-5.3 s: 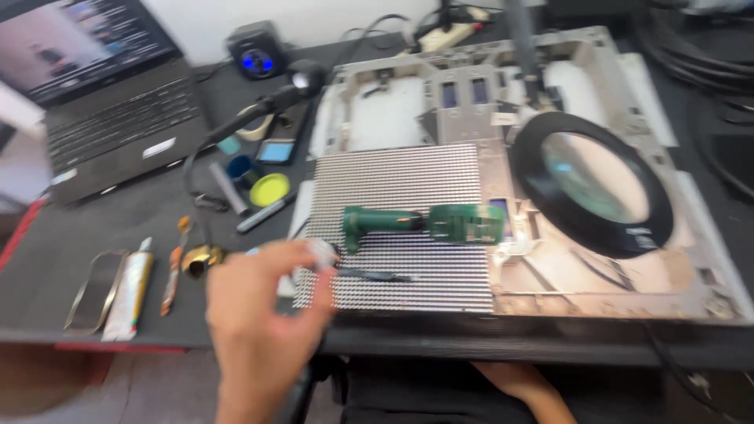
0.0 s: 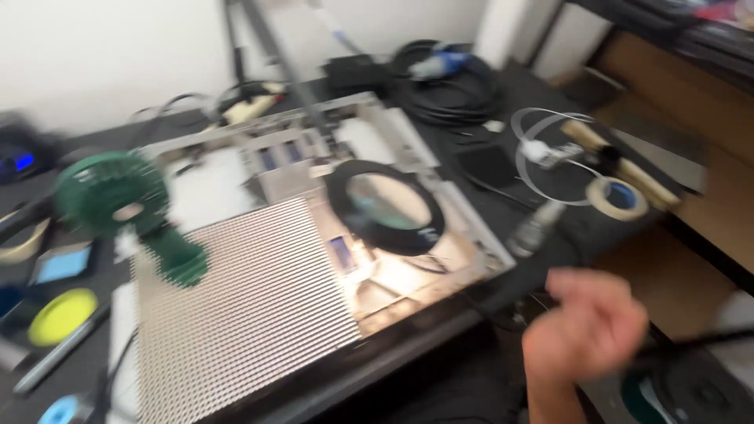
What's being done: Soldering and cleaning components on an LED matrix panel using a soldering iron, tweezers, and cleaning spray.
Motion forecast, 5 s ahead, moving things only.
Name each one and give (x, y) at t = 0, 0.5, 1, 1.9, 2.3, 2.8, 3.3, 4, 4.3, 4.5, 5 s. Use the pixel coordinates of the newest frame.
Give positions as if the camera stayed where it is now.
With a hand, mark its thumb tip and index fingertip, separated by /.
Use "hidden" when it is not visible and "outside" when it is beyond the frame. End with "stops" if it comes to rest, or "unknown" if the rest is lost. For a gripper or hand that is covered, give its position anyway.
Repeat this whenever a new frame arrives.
orange toothbrush: hidden (210, 383) (258, 339) (290, 317) (296, 306) (303, 306) (310, 308) (308, 294) (307, 304) stops
small clear spray bottle: (534, 230) (543, 240) (408, 399) outside outside (376, 387) (383, 399) (356, 388) (356, 389) (356, 391) (368, 399)
right hand: (576, 297)/(583, 304) (560, 231)/(580, 214) (407, 416)/(392, 367) outside/(353, 407) outside/(350, 387) (361, 401)/(350, 348) (367, 416)/(361, 358) (340, 394)/(333, 347) (338, 402)/(333, 354) (338, 404)/(335, 354) (353, 405)/(360, 358)

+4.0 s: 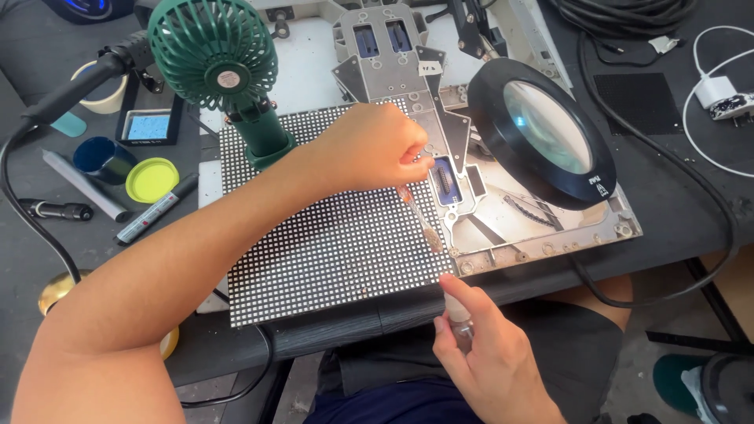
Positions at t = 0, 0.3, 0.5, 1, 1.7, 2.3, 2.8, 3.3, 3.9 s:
orange toothbrush: (416, 212) (415, 223) (415, 227) (415, 227) (420, 242) (420, 246) (419, 245) (418, 239) (422, 249)
small clear spray bottle: (462, 326) (459, 327) (461, 329) (485, 346) stops
left hand: (423, 163)/(391, 168) (409, 171)/(390, 175) (408, 173)/(390, 178) (408, 177)/(394, 183) (410, 180)/(395, 187) (410, 188)/(393, 190) (411, 183)/(393, 188) (410, 180)/(392, 184) (409, 184)/(396, 191)
right hand: (441, 328)/(443, 279) (437, 334)/(438, 284) (439, 337)/(441, 285) (460, 344)/(484, 302) (454, 347)/(475, 303) stops

